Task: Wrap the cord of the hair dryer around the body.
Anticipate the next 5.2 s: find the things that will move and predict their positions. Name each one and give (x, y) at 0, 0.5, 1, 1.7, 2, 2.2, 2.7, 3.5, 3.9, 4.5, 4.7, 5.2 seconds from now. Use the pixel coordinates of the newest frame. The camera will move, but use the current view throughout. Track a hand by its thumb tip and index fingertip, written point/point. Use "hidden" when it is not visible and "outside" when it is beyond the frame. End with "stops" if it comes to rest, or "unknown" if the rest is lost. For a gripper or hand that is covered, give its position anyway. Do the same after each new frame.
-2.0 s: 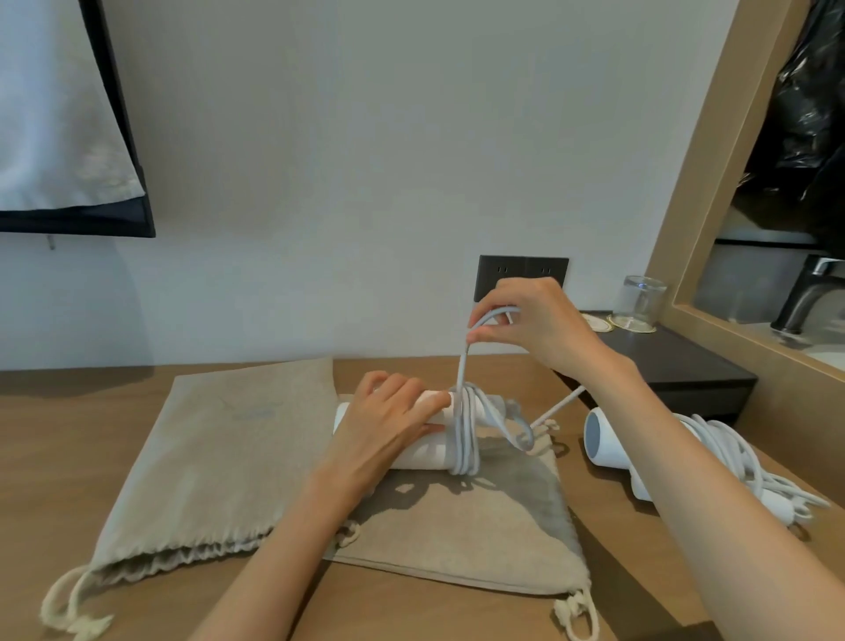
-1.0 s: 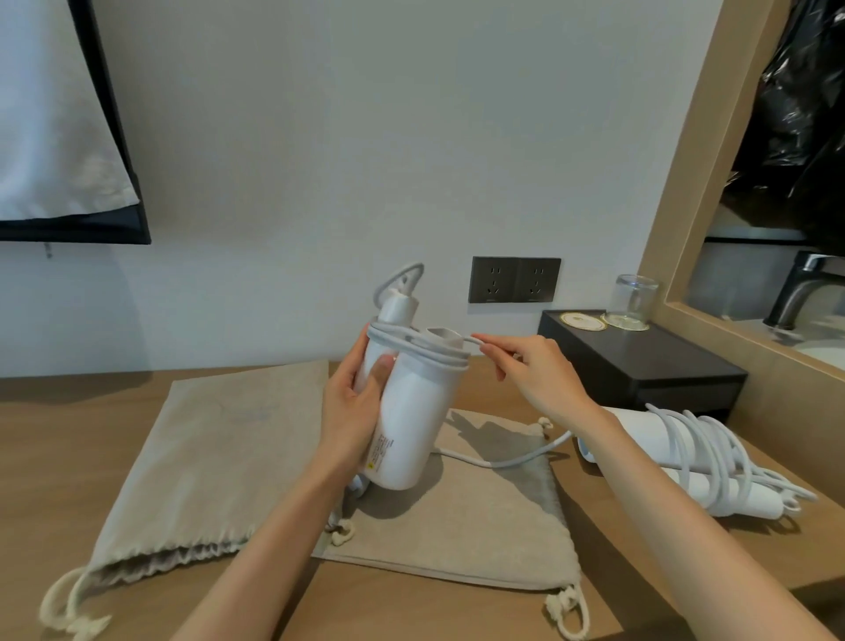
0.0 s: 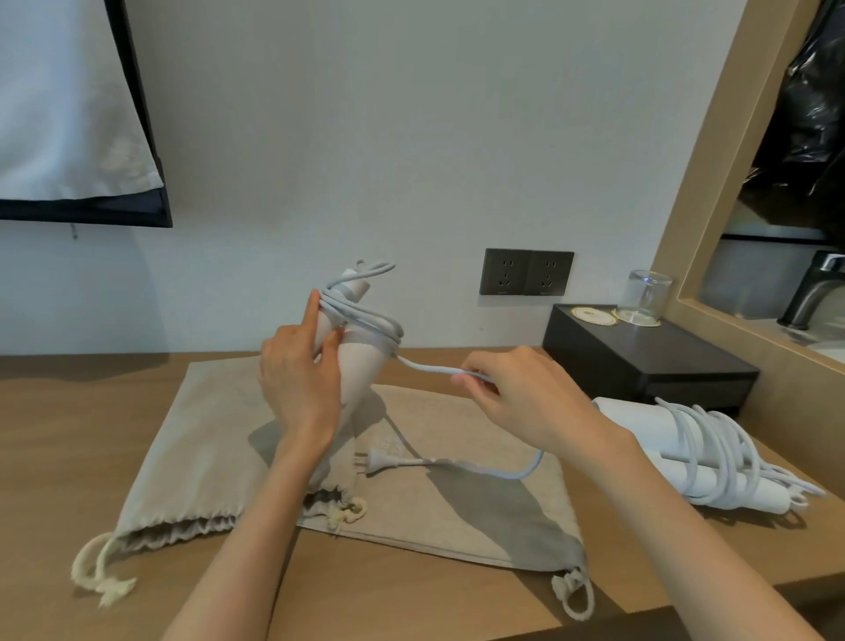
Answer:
white hair dryer with cord: (346, 363) (400, 388) (439, 419) (465, 402) (438, 371) (421, 366) (383, 368) (394, 375) (408, 385) (419, 390) (423, 393) (426, 396)
left hand: (332, 327)/(309, 291) (405, 366)/(407, 325) (453, 400)/(437, 383) (461, 383)/(455, 340) (422, 356)/(406, 305) (404, 339)/(387, 299) (354, 330)/(354, 322) (373, 351)/(360, 311) (388, 359)/(375, 315) (413, 367)/(401, 323) (417, 368)/(407, 323) (423, 370)/(415, 333)
right hand: (451, 371)/(454, 378) (434, 348)/(451, 352) (450, 355)/(460, 343) (490, 313)/(485, 307) (497, 308)/(484, 301) (487, 320)/(472, 306) (455, 375)/(439, 374) (462, 333)/(448, 357) (462, 357)/(461, 382) (481, 327)/(472, 339) (480, 329)/(478, 326) (489, 328)/(479, 325)

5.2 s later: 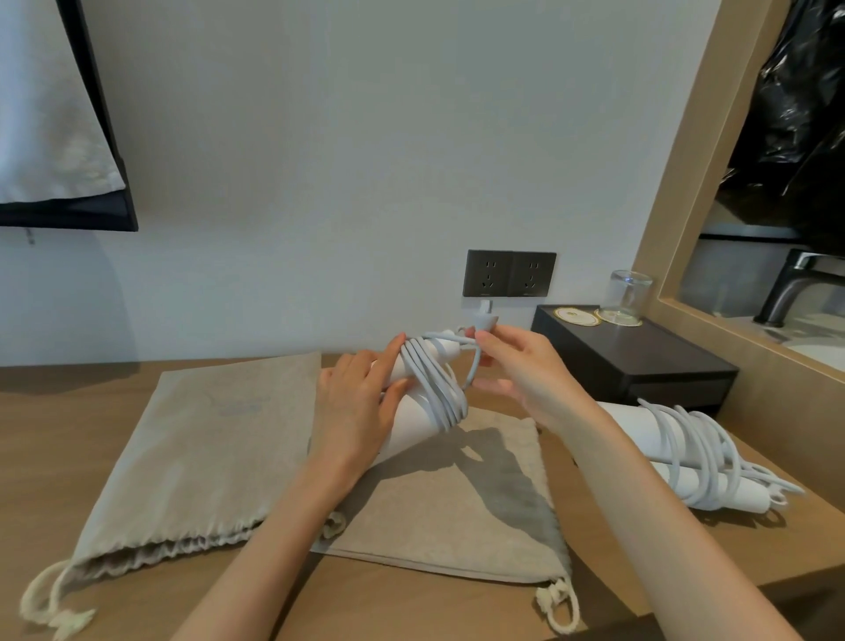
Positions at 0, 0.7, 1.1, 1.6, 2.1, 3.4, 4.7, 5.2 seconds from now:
white hair dryer with cord: (407, 403) (399, 397) (408, 415) (408, 416) (399, 419) (395, 423) (399, 424) (403, 427)
left hand: (404, 377)/(395, 338) (390, 358)/(378, 322) (413, 390)/(410, 354) (414, 379)/(406, 339) (404, 379)/(398, 348) (400, 379)/(404, 351) (403, 381)/(407, 353) (409, 384)/(416, 354)
right hand: (470, 333)/(460, 330) (546, 272)/(524, 282) (547, 293)/(520, 301) (487, 400)/(482, 401) (489, 386)/(485, 377) (457, 393)/(447, 376) (466, 391)/(474, 373) (472, 367)/(485, 375)

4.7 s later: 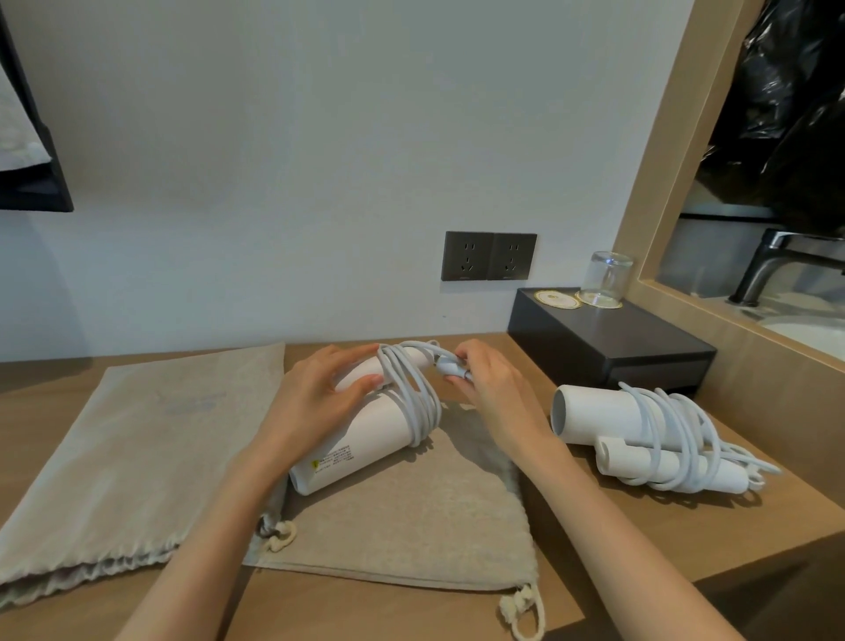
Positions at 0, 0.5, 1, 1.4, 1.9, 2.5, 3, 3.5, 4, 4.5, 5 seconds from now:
white hair dryer with cord: (374, 418) (378, 420) (378, 420) (378, 418) (375, 416) (376, 414) (360, 411) (364, 414) (426, 463) (416, 465) (422, 454)
left hand: (377, 372)/(381, 342) (383, 375)/(390, 343) (383, 374)/(386, 342) (383, 376)/(382, 342) (375, 370)/(371, 337) (375, 369)/(371, 338) (349, 370)/(322, 345) (343, 374)/(344, 367) (406, 399)/(411, 407) (367, 450)/(361, 408) (367, 478)/(370, 418)
right hand: (444, 380)/(453, 361) (451, 354)/(464, 363) (451, 372)/(465, 347) (454, 339)/(475, 332) (444, 357)/(471, 342) (444, 353)/(457, 321) (378, 392)/(411, 338) (382, 363)/(408, 321) (459, 421)/(481, 383) (416, 491)/(397, 413) (437, 489)/(425, 416)

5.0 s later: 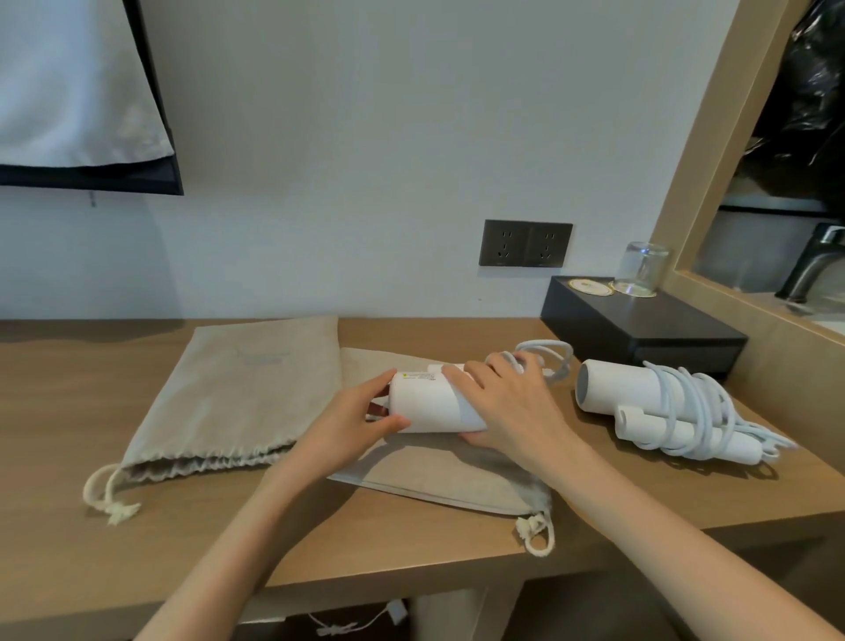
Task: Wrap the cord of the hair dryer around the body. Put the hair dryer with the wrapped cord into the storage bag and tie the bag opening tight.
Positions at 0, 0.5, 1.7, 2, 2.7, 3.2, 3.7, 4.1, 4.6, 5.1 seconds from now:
white hair dryer with cord: (456, 400) (466, 397) (469, 411) (467, 400) (470, 363) (445, 371) (447, 401) (450, 409) (423, 408) (396, 408)
beige drawstring bag: (240, 393) (240, 393) (263, 395) (257, 390) (269, 389) (301, 397) (291, 399) (299, 396) (302, 386) (291, 379)
left hand: (408, 417)/(413, 370) (363, 404)/(368, 367) (307, 360)/(312, 361) (316, 354)/(320, 359) (353, 331)/(359, 338) (413, 321)/(413, 332) (423, 360)/(408, 355) (428, 352)/(422, 359) (426, 349)/(422, 349) (359, 387)/(362, 399)
right hand: (467, 437)/(459, 374) (446, 419)/(456, 356) (391, 367)/(394, 328) (441, 433)/(445, 356) (457, 399)/(456, 324) (434, 426)/(418, 388) (489, 350)/(512, 309) (483, 377)/(509, 364) (428, 432)/(457, 385) (384, 428)/(444, 390)

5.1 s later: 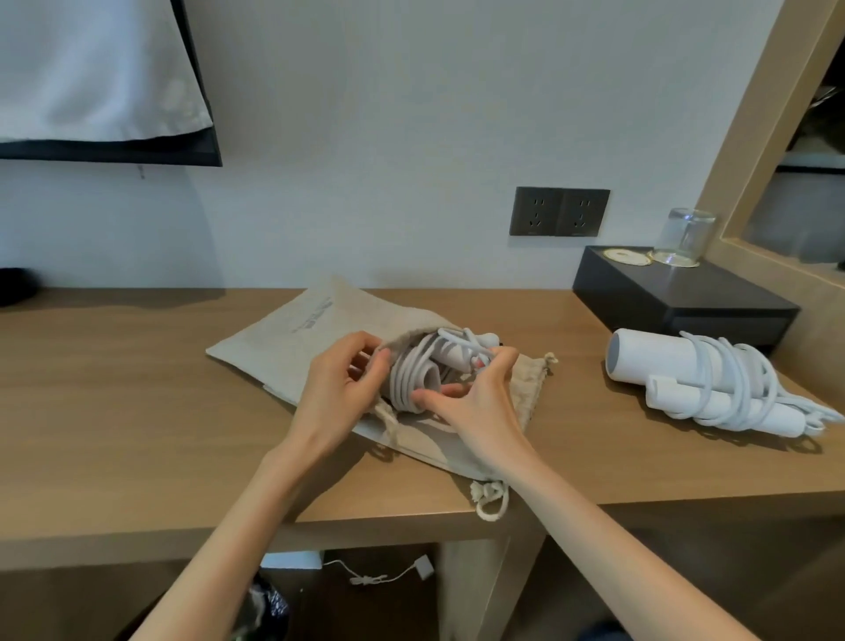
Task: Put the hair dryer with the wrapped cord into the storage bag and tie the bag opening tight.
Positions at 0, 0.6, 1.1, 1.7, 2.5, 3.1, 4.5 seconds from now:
white hair dryer with cord: (422, 370) (397, 358) (369, 368) (358, 370) (358, 273) (370, 190) (428, 253)
beige drawstring bag: (323, 341) (311, 335) (307, 334) (310, 330) (349, 326) (361, 268) (410, 351)
left hand: (387, 348)/(390, 360) (352, 389)/(324, 359) (318, 377)/(313, 367) (311, 369)/(291, 357) (291, 252)/(290, 262) (292, 165)/(298, 170) (357, 272)/(339, 293)
right hand: (411, 388)/(469, 354) (483, 344)/(474, 317) (405, 387)/(412, 357) (406, 364)/(410, 356) (432, 265)/(436, 277) (459, 184)/(456, 187) (511, 262)/(519, 260)

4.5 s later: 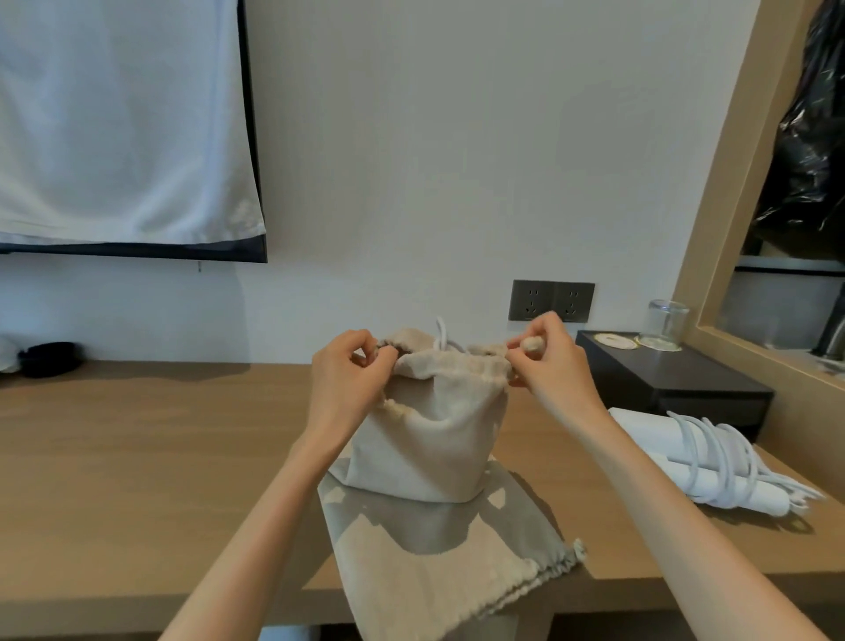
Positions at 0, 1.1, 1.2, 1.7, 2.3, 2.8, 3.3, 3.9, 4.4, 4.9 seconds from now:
beige drawstring bag: (425, 423) (434, 374) (435, 364) (468, 354) (490, 374) (493, 374) (491, 380) (512, 385) (504, 388) (504, 389)
left hand: (383, 355)/(368, 372) (391, 248)/(387, 271) (391, 245)/(386, 265) (378, 168)/(384, 193) (410, 261)/(406, 277) (432, 235)/(459, 238) (362, 244)/(385, 251) (485, 246)/(503, 268) (454, 249)/(477, 261) (454, 248)/(481, 253)
right hand: (510, 348)/(516, 347) (523, 276)/(535, 310) (505, 276)/(542, 321) (553, 211)/(550, 235) (580, 247)/(578, 273) (569, 243)/(567, 272) (638, 263)/(630, 278) (620, 245)/(609, 228) (566, 278)/(564, 297) (565, 247)/(541, 255)

